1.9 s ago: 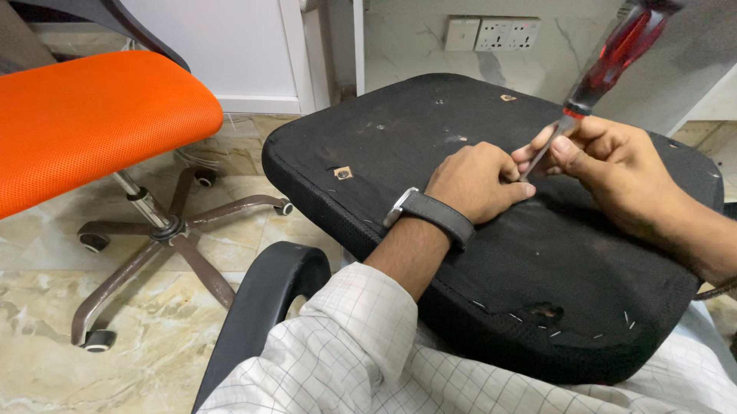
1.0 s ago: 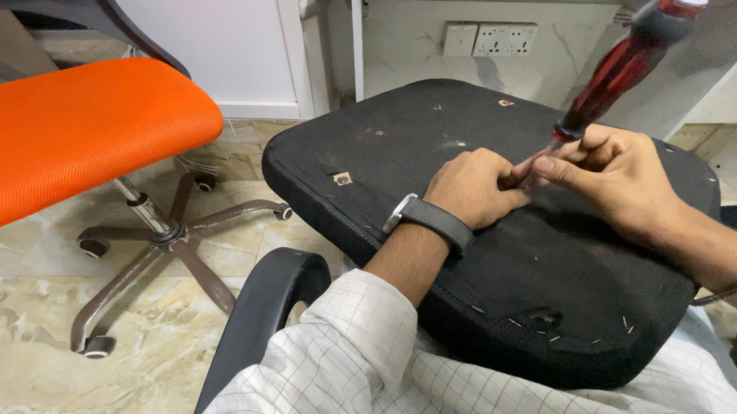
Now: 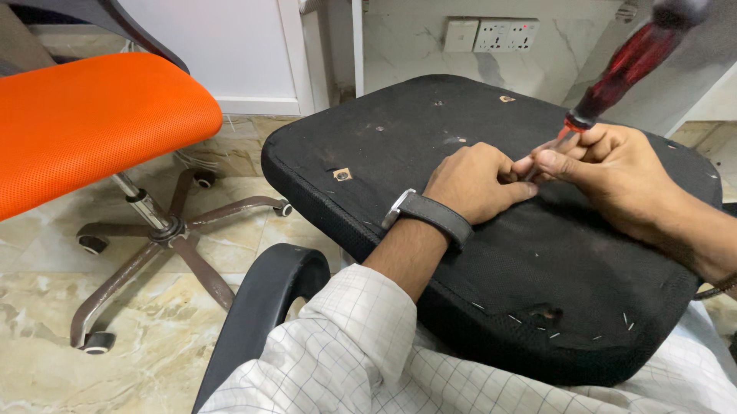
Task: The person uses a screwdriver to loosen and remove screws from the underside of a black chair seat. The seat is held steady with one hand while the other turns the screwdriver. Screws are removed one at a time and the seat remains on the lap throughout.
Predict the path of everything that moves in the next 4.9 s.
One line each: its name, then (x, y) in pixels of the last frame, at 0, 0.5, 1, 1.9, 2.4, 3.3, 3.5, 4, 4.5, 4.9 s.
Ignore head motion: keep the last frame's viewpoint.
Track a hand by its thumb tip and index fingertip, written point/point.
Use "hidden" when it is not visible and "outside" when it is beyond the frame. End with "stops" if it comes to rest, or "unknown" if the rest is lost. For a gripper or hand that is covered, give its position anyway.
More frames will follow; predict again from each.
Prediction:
red and black screwdriver: (597, 102) (604, 104) (585, 98) (603, 105) (591, 101) (594, 100) (596, 105) (571, 103) stops
right hand: (546, 155)/(535, 160) (549, 147)/(539, 165) (550, 149)/(538, 157) (550, 151)/(537, 159) (548, 151)/(538, 157) (540, 161)/(532, 157) (541, 162)/(532, 164) (536, 164)/(530, 154) stops

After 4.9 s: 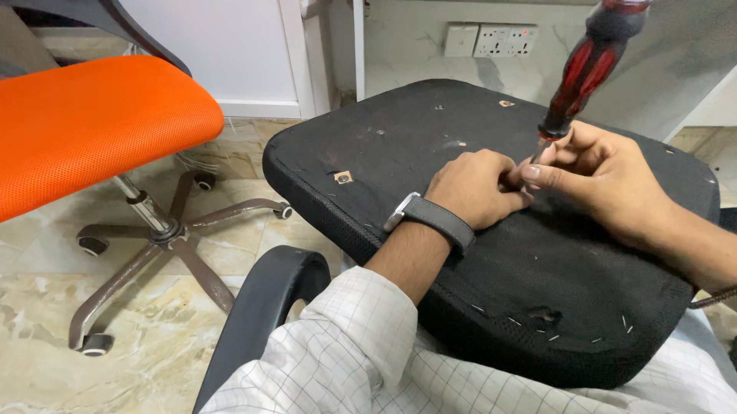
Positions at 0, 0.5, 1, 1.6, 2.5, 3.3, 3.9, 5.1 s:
red and black screwdriver: (567, 105) (578, 105) (570, 104) (591, 104) (593, 108) (570, 98) (567, 103) (527, 105)
right hand: (535, 172)/(536, 159) (540, 168)/(530, 168) (537, 165)/(527, 163) (540, 156)/(535, 165) (545, 161)/(532, 171) (543, 155)/(530, 164) (543, 156)/(522, 168) (554, 135)/(553, 166)

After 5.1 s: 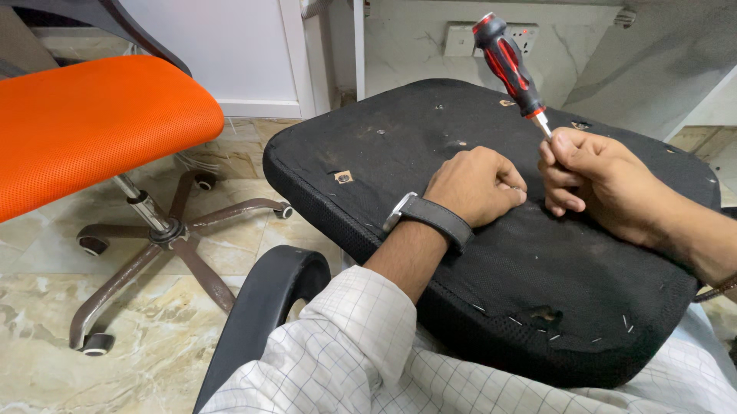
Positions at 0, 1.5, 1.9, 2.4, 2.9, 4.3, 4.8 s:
red and black screwdriver: (529, 102) (616, 103) (613, 100) (612, 107) (604, 106) (560, 122) (536, 149)
right hand: (555, 133)/(554, 164) (566, 133)/(532, 160) (562, 137)/(531, 165) (550, 152)/(532, 173) (538, 165)/(535, 165) (535, 177)/(523, 166) (534, 181)/(532, 167)

